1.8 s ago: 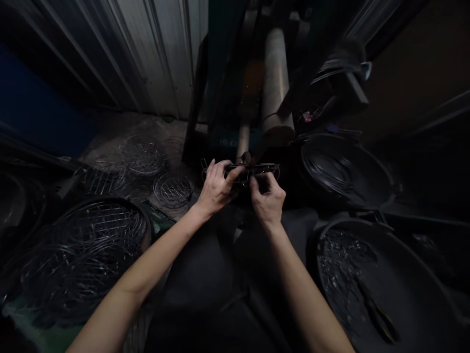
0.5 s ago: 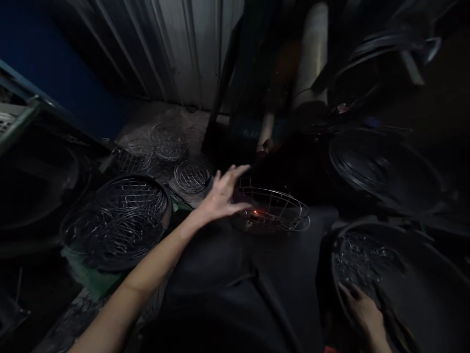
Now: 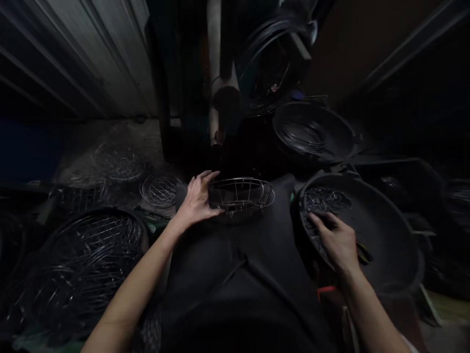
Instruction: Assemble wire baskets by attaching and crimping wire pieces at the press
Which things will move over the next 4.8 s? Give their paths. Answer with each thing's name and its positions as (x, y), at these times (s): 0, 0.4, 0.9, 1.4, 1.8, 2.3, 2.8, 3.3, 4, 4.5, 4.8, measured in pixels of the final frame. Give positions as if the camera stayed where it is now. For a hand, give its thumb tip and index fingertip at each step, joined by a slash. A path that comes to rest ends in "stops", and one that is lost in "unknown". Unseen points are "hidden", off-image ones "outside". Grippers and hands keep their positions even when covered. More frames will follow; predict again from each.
round wire basket frame: (239, 195) (244, 201) (233, 180) (223, 163) (222, 159) (221, 153) (224, 179) (220, 208) (224, 166) (220, 160) (221, 159)
left hand: (222, 210)/(217, 173) (232, 214)/(234, 184) (221, 196)/(224, 167) (212, 179)/(213, 150) (212, 171)/(212, 142) (212, 168)/(213, 141) (208, 198)/(214, 173) (201, 230)/(195, 194) (215, 182)/(208, 155) (213, 175)/(207, 149) (215, 173)/(208, 148)
right hand: (311, 214)/(311, 214) (256, 207)/(257, 210) (231, 177)/(234, 182) (221, 159)/(223, 163) (220, 153)/(222, 156) (220, 152)/(222, 158) (309, 187)/(312, 181) (278, 205)/(280, 201) (225, 163)/(225, 171) (223, 158)/(222, 166) (223, 158)/(222, 165)

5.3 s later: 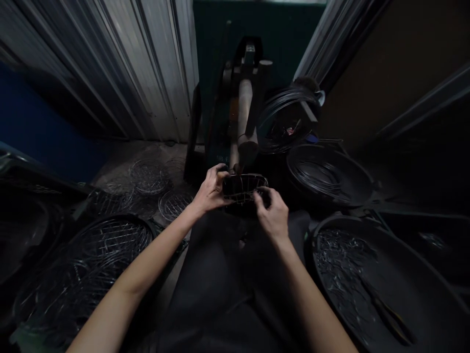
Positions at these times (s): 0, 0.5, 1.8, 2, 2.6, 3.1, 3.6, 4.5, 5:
round wire basket frame: (242, 189) (247, 214) (248, 253) stops
round wire grate with parallel bars: hidden hidden hidden hidden hidden (249, 247) (251, 262) (251, 253) (249, 253)
left hand: (233, 202)/(230, 178) (230, 230)/(220, 196) (103, 281)/(99, 273) (103, 275)/(109, 275) (97, 271)/(92, 273) (222, 217)/(222, 217) (245, 220)/(247, 220) (223, 227)/(226, 220) (206, 226)/(202, 216)
right hand: (258, 193)/(258, 190) (329, 225)/(330, 225) unknown

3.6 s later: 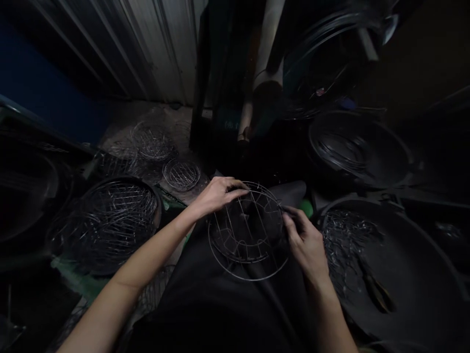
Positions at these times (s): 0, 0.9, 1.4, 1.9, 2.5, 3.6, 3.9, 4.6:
round wire grate with parallel bars: (249, 231) (250, 223) (248, 223) (251, 224) (251, 224) (247, 219) stops
left hand: (248, 190)/(250, 190) (223, 195)/(228, 189) (206, 194)/(202, 183) (225, 209)/(214, 179) (224, 206)/(218, 181) (228, 200)/(223, 176) stops
right hand: (286, 215)/(282, 209) (286, 219)/(285, 214) (286, 230)/(294, 222) (280, 230)/(293, 224) (279, 231)/(292, 224) (305, 233)/(305, 226) (295, 231)/(302, 221) (281, 236)/(296, 224)

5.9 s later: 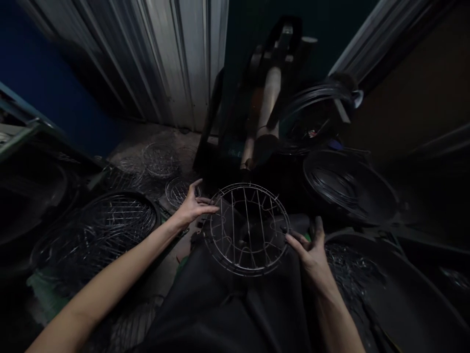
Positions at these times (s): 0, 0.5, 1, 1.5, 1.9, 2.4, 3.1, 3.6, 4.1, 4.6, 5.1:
round wire basket frame: (248, 231) (258, 225) (258, 211) (260, 209) (265, 212) (269, 211) (272, 211) (271, 211) (269, 206) (268, 205) (270, 209)
round wire grate with parallel bars: (250, 227) (263, 219) (260, 206) (261, 205) (270, 207) (275, 205) (278, 204) (277, 204) (275, 199) (274, 198) (275, 203)
left hand: (218, 208)/(201, 181) (234, 194)/(217, 166) (239, 187)/(222, 159) (238, 186)/(220, 158) (242, 186)/(222, 159) (246, 183)/(227, 160) (247, 183)/(244, 165) (247, 183)/(244, 166) (246, 179)/(243, 164) (247, 179)/(245, 165) (244, 183)/(228, 157)
right hand: (286, 233)/(318, 220) (299, 227)/(332, 222) (325, 229)/(348, 230) (307, 230)/(316, 224) (298, 223)/(319, 216) (307, 220)/(331, 212) (309, 218)/(335, 211) (308, 217)/(333, 210) (304, 212)/(329, 206) (303, 213)/(324, 205) (303, 216)/(330, 209)

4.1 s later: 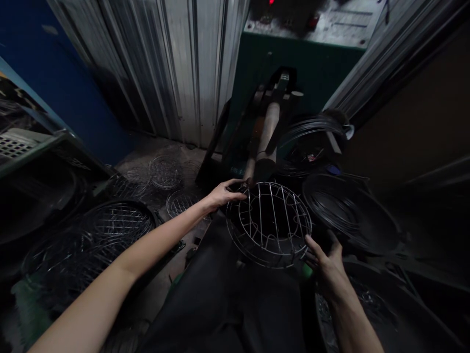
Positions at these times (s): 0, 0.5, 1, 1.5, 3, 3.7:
round wire basket frame: (268, 226) (268, 224) (269, 229) (268, 226) (213, 225) (222, 211)
round wire grate with parallel bars: (275, 219) (273, 218) (274, 223) (274, 221) (215, 221) (221, 205)
left hand: (247, 197)/(245, 182) (248, 197)/(246, 184) (245, 201)/(231, 175) (247, 198)/(233, 174) (180, 219)/(161, 197) (192, 199)/(174, 184)
right hand: (302, 234)/(328, 231) (301, 235)/(323, 229) (302, 239)/(330, 234) (302, 235)/(328, 231) (248, 222)/(262, 202) (254, 201)/(262, 189)

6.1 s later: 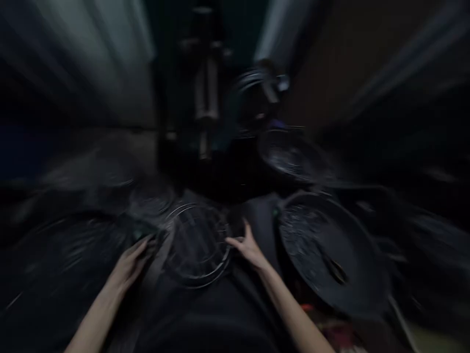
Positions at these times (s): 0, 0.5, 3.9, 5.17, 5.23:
round wire basket frame: (196, 245) (186, 247) hidden hidden hidden
round wire grate with parallel bars: (197, 241) (182, 242) hidden hidden hidden
round wire basket frame: hidden hidden (207, 241) (217, 233) (215, 233)
right hand: (225, 238)/(243, 219) (251, 213)/(251, 198) unknown

